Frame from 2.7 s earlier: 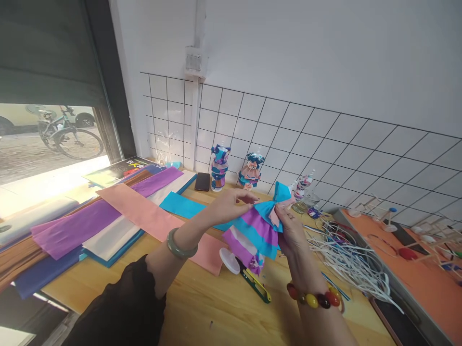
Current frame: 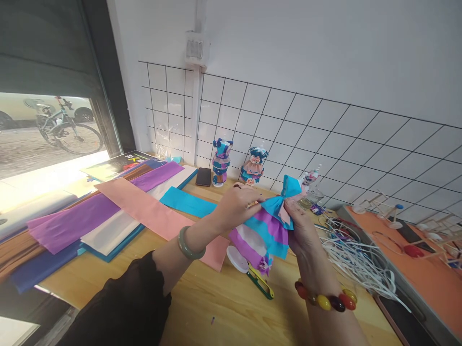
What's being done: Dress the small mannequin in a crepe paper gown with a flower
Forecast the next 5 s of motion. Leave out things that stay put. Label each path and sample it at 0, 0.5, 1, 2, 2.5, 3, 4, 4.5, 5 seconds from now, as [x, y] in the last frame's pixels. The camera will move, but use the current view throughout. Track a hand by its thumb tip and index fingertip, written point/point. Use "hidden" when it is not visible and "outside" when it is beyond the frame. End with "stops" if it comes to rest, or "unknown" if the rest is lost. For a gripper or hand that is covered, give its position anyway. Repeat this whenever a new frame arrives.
small mannequin in blue and purple tiered gown: [266, 228] [274, 221] [278, 216] [241, 186] stops
left hand: [262, 203]/[267, 204] [265, 203]/[267, 201] [236, 192]/[239, 192] [229, 167]/[234, 167] [232, 169]/[236, 170] [230, 169]/[234, 169] [244, 184]/[243, 188] [248, 220]/[239, 218] [222, 232]/[224, 229]
right hand: [284, 201]/[282, 204] [292, 198]/[289, 199] [296, 198]/[293, 199] [240, 180]/[244, 178] [239, 182]/[248, 168] [250, 200]/[267, 182] [258, 246]/[257, 260] [246, 269]/[245, 258] [246, 268]/[244, 261]

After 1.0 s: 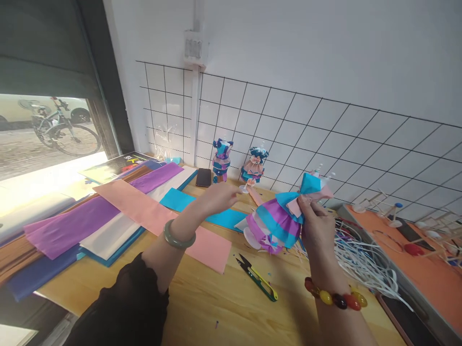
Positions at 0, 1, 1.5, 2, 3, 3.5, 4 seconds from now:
small mannequin in blue and purple tiered gown: [280, 217] [242, 187] stops
long pink crepe paper sheet: [157, 219] [157, 219] [157, 219] [157, 219] [157, 219] [158, 215] [159, 210]
left hand: [238, 193]/[240, 193] [230, 168]/[236, 168] [234, 170]/[238, 171] [232, 170]/[236, 170] [246, 185]/[245, 189] [249, 221]/[241, 220] [224, 234]/[226, 230]
right hand: [299, 199]/[295, 200] [241, 180]/[245, 178] [240, 182]/[249, 169] [252, 201]/[268, 182] [260, 247]/[260, 261] [249, 270]/[247, 259] [249, 270]/[246, 263]

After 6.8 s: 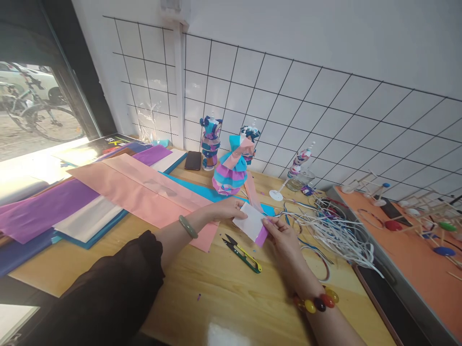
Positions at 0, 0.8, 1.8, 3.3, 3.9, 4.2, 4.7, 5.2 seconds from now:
yellow and black thread snips: [242, 254] [242, 254] [242, 254] [266, 227] stops
small white and purple paper piece: [252, 224] [253, 221] [238, 214] [251, 215] stops
left hand: [249, 219]/[254, 216] [249, 217]/[253, 215] [247, 211]/[247, 208] [258, 208]/[258, 204] stops
right hand: [265, 220]/[264, 219] [267, 219]/[265, 219] [251, 231]/[249, 236] [266, 219]/[265, 232] [267, 220]/[265, 233] [266, 220]/[265, 232] [266, 220]/[266, 232] [267, 220]/[260, 233]

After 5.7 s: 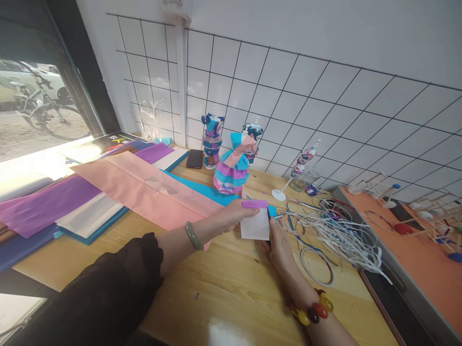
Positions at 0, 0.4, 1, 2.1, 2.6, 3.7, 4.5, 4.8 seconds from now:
small white and purple paper piece: [255, 220] [255, 222] [257, 223] [256, 224] [256, 225] [257, 229] [255, 232] [251, 238]
left hand: [262, 211]/[265, 210] [264, 215]/[267, 215] [266, 216]/[269, 212] [267, 216]/[267, 214] [267, 216]/[267, 215] [268, 220]/[268, 217] [264, 224]/[268, 225] [264, 230]/[266, 228]
right hand: [270, 220]/[262, 231] [272, 220]/[262, 226] [271, 219]/[264, 225] [272, 219]/[267, 229] [270, 219]/[265, 228] [272, 219]/[263, 224] [281, 215]/[270, 226] [264, 221]/[266, 228]

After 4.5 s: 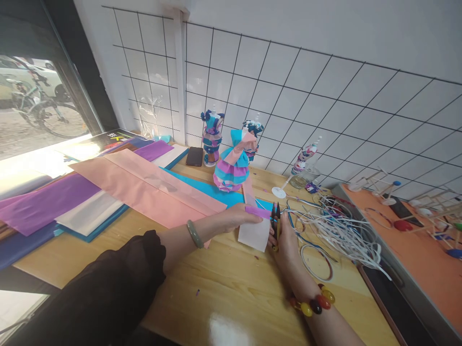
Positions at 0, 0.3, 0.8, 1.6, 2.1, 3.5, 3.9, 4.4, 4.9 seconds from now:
small white and purple paper piece: [255, 229] [251, 235] [254, 220] [254, 217] [254, 217] [253, 216] [250, 216] stops
left hand: [264, 221]/[268, 222] [264, 228]/[266, 225] [254, 227]/[258, 219] [251, 217]/[252, 212] [250, 211]/[248, 211] [245, 204]/[239, 201] [241, 203]/[244, 202] [239, 205]/[242, 204] [245, 203]/[243, 204]
right hand: [281, 212]/[270, 224] [264, 218]/[266, 225] [278, 212]/[273, 223] [262, 220]/[270, 224] [268, 220]/[269, 219] [267, 222]/[268, 220] [266, 224]/[266, 222] [266, 225]/[265, 223] [262, 222]/[262, 230]

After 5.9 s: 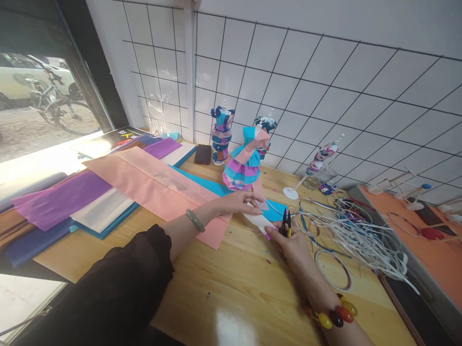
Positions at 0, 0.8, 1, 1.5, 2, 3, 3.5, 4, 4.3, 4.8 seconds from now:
yellow and black thread snips: [286, 227] [284, 228] [284, 228] [287, 227] [286, 227] [284, 230] [284, 230] [284, 228] [252, 249] [255, 250]
small white and purple paper piece: [259, 222] [259, 230] [262, 235] [262, 228] [263, 227] [254, 236] [254, 240] [254, 217] [254, 209] [263, 208]
left hand: [262, 214]/[265, 203] [264, 221]/[262, 222] [267, 225]/[264, 226] [259, 214]/[255, 214] [260, 203]/[262, 203] [257, 246]/[260, 238] [256, 249]/[260, 244] [266, 215]/[258, 220] [262, 202]/[258, 208] [267, 204]/[266, 211]
right hand: [265, 228]/[270, 231] [265, 229]/[266, 230] [264, 229]/[265, 232] [269, 226]/[269, 231] [269, 225]/[269, 230] [268, 228]/[268, 236] [269, 225]/[273, 239] [285, 219]/[268, 226] [254, 243]/[247, 246] [265, 228]/[274, 235]

